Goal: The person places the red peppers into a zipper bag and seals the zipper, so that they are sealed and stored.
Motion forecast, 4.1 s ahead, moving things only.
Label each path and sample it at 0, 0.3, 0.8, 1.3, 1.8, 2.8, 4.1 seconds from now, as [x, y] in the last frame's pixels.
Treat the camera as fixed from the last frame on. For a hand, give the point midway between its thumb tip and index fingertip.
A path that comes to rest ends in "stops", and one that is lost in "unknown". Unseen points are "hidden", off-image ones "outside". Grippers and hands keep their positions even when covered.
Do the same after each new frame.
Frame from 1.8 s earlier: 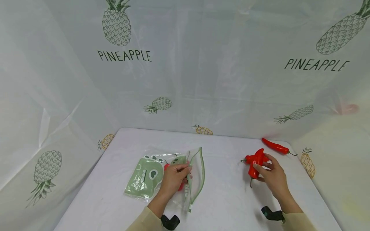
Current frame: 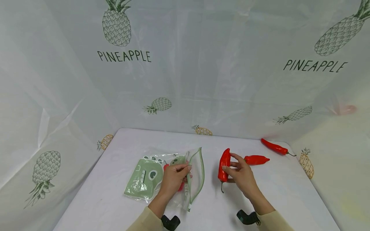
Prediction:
red pepper: [224, 166] [216, 167] [202, 172] [201, 173] [201, 173] [195, 176] [195, 177]
left hand: [192, 169] [193, 168] [196, 169] [198, 168] [200, 171] [195, 166] [194, 167]
right hand: [228, 162] [220, 163] [204, 168] [202, 169] [201, 168] [200, 168] [209, 169]

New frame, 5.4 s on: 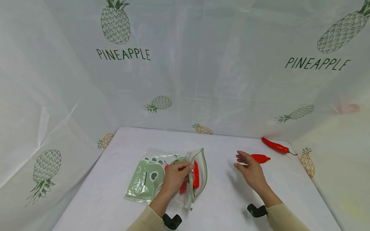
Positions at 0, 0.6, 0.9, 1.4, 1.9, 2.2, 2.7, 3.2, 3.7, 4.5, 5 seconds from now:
red pepper: [258, 158] [258, 158] [258, 158] [256, 159] [255, 159] [252, 160] [251, 162] [247, 161] [241, 159] [231, 159] [223, 162]
right hand: [239, 159] [260, 150] [262, 152] [264, 157] [263, 157] [261, 161] [255, 157] [251, 156] [245, 153] [233, 153] [225, 156]

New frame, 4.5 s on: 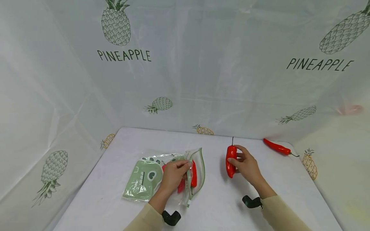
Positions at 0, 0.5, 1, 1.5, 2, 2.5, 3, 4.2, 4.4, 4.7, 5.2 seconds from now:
clear zipper bag with green cartoon print: [165, 178] [165, 177] [165, 177] [166, 177] [169, 177] [172, 180] [169, 179] [167, 178] [167, 178] [167, 178] [177, 175]
red pepper: [231, 161] [224, 164] [218, 168] [208, 174] [204, 181] [202, 178] [198, 178] [193, 175] [193, 175] [193, 175] [197, 166]
left hand: [192, 165] [192, 164] [192, 163] [193, 162] [196, 163] [202, 166] [198, 164] [190, 159] [190, 159] [190, 160] [182, 160]
right hand: [234, 155] [226, 157] [219, 160] [208, 166] [202, 174] [201, 168] [198, 169] [206, 170] [205, 172] [205, 172] [215, 166]

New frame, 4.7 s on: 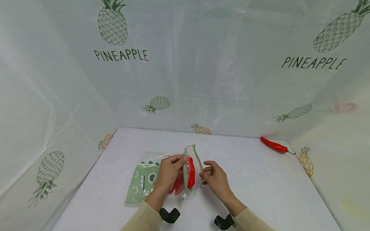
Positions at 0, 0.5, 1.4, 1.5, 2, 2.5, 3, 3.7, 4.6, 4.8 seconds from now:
clear zipper bag with green cartoon print: [165, 176] [175, 173] [173, 171] stops
red pepper: [191, 173] [195, 164] [197, 170] stops
left hand: [188, 159] [180, 159] [193, 160] [194, 160] [193, 162] [193, 162] [191, 163] stops
right hand: [203, 171] [213, 164] [210, 173] [209, 174] [210, 172] [214, 166] [237, 153] [274, 141] [283, 140] [282, 144]

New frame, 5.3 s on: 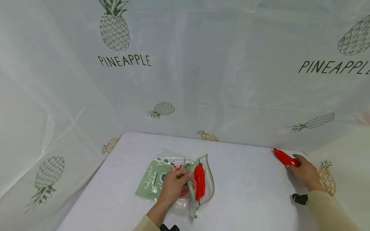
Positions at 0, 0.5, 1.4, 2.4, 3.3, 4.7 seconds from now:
red pepper: [287, 159] [280, 161] [272, 163] [254, 169] [229, 179] [204, 179]
left hand: [193, 176] [193, 177] [194, 179] [194, 180] [197, 178] [204, 178]
right hand: [297, 163] [290, 165] [279, 168] [260, 165] [233, 174] [204, 173]

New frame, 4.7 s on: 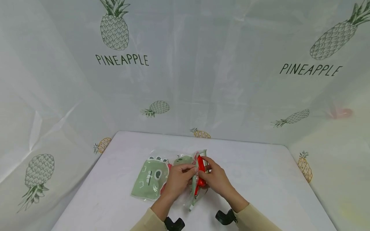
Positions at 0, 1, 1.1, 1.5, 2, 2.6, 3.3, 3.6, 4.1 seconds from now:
clear zipper bag with green cartoon print: [170, 178] [165, 181] [165, 181] [165, 182] [166, 183] [166, 183] [177, 176] [189, 171] [196, 168]
red pepper: [201, 170] [190, 180] [190, 181] [191, 182] [192, 185] [192, 186] [200, 189] [203, 187] [207, 187]
left hand: [200, 170] [192, 165] [191, 165] [192, 167] [194, 174] [197, 181] [199, 185] [201, 179] [206, 176]
right hand: [199, 166] [191, 176] [193, 175] [206, 161] [203, 155] [202, 163] [219, 166] [228, 172] [234, 182]

